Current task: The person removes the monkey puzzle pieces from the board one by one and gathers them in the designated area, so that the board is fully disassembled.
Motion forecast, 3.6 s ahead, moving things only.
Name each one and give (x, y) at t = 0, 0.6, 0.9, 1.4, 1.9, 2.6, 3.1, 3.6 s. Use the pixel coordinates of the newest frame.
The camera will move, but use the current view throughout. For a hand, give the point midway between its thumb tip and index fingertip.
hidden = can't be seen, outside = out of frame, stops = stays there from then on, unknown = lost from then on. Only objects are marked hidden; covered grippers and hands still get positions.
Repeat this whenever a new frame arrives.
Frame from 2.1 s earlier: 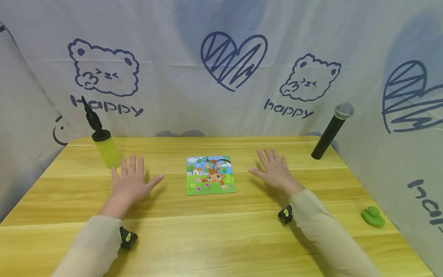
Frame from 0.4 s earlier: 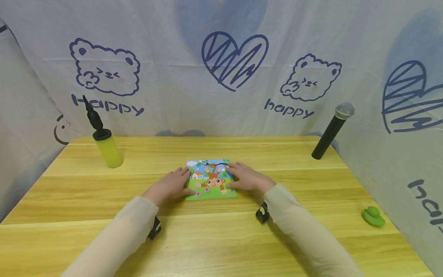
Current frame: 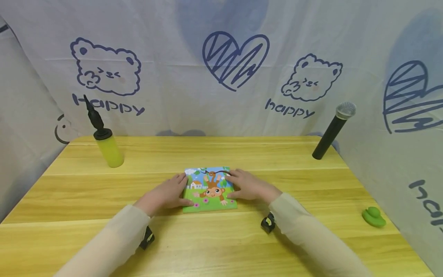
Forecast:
monkey puzzle board: (209, 189) (209, 206) (208, 210) stops
puzzle piece with cloud and leaves: (194, 175) (194, 175) (194, 175) (194, 175) (194, 175) (194, 175) (191, 193) (190, 192)
left hand: (191, 186) (188, 201) stops
right hand: (224, 183) (226, 198) unknown

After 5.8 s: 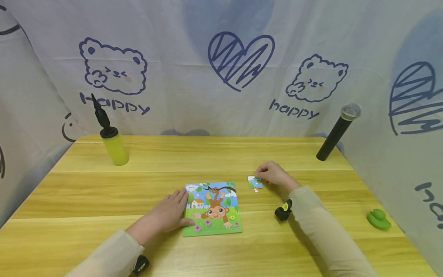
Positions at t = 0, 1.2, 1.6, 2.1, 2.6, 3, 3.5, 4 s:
puzzle piece with monkey tail: (212, 189) (212, 189) (212, 189) (212, 189) (212, 189) (209, 191) (209, 189) (226, 181)
right hand: (252, 174) (230, 175) (217, 185) (205, 191) (204, 193) (204, 191) (209, 184) (227, 173)

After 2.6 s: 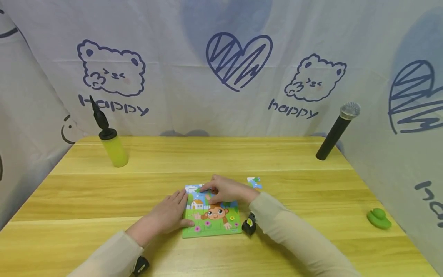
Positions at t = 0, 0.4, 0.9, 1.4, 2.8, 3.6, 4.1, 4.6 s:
puzzle piece with monkey tail: (209, 192) (208, 192) (207, 189) (225, 181) (276, 181) (278, 182) stops
right hand: (203, 194) (203, 192) (208, 184) (226, 174) (272, 173) (274, 173) (269, 170) (247, 171)

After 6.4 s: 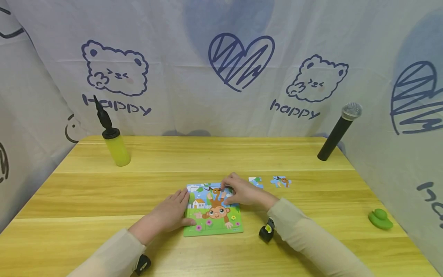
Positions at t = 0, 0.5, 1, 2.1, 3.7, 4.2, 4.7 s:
puzzle piece with branch and sky: (228, 191) (228, 187) (238, 181) (306, 178) (308, 181) stops
right hand: (220, 193) (222, 184) (239, 174) (301, 168) (297, 169) (272, 170) (239, 182)

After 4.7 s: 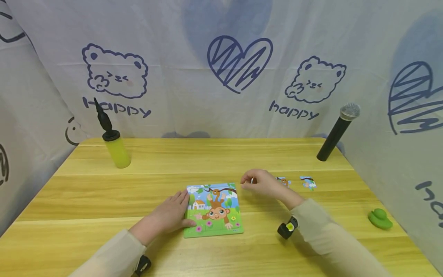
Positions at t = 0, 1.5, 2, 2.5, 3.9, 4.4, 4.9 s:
puzzle piece with house: (198, 208) (198, 207) (201, 206) (206, 204) (262, 208) stops
right hand: (239, 183) (201, 200) (202, 197) (209, 194) (260, 198) (259, 196) (244, 194)

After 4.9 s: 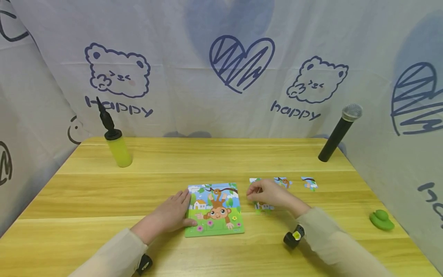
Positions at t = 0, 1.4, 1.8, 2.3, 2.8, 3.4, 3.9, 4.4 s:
puzzle piece with monkey face: (217, 210) (216, 209) (218, 207) (219, 205) (233, 203) (272, 202) (290, 205) (291, 205)
right hand: (245, 194) (212, 201) (213, 196) (217, 194) (236, 190) (274, 190) (287, 194) (287, 195)

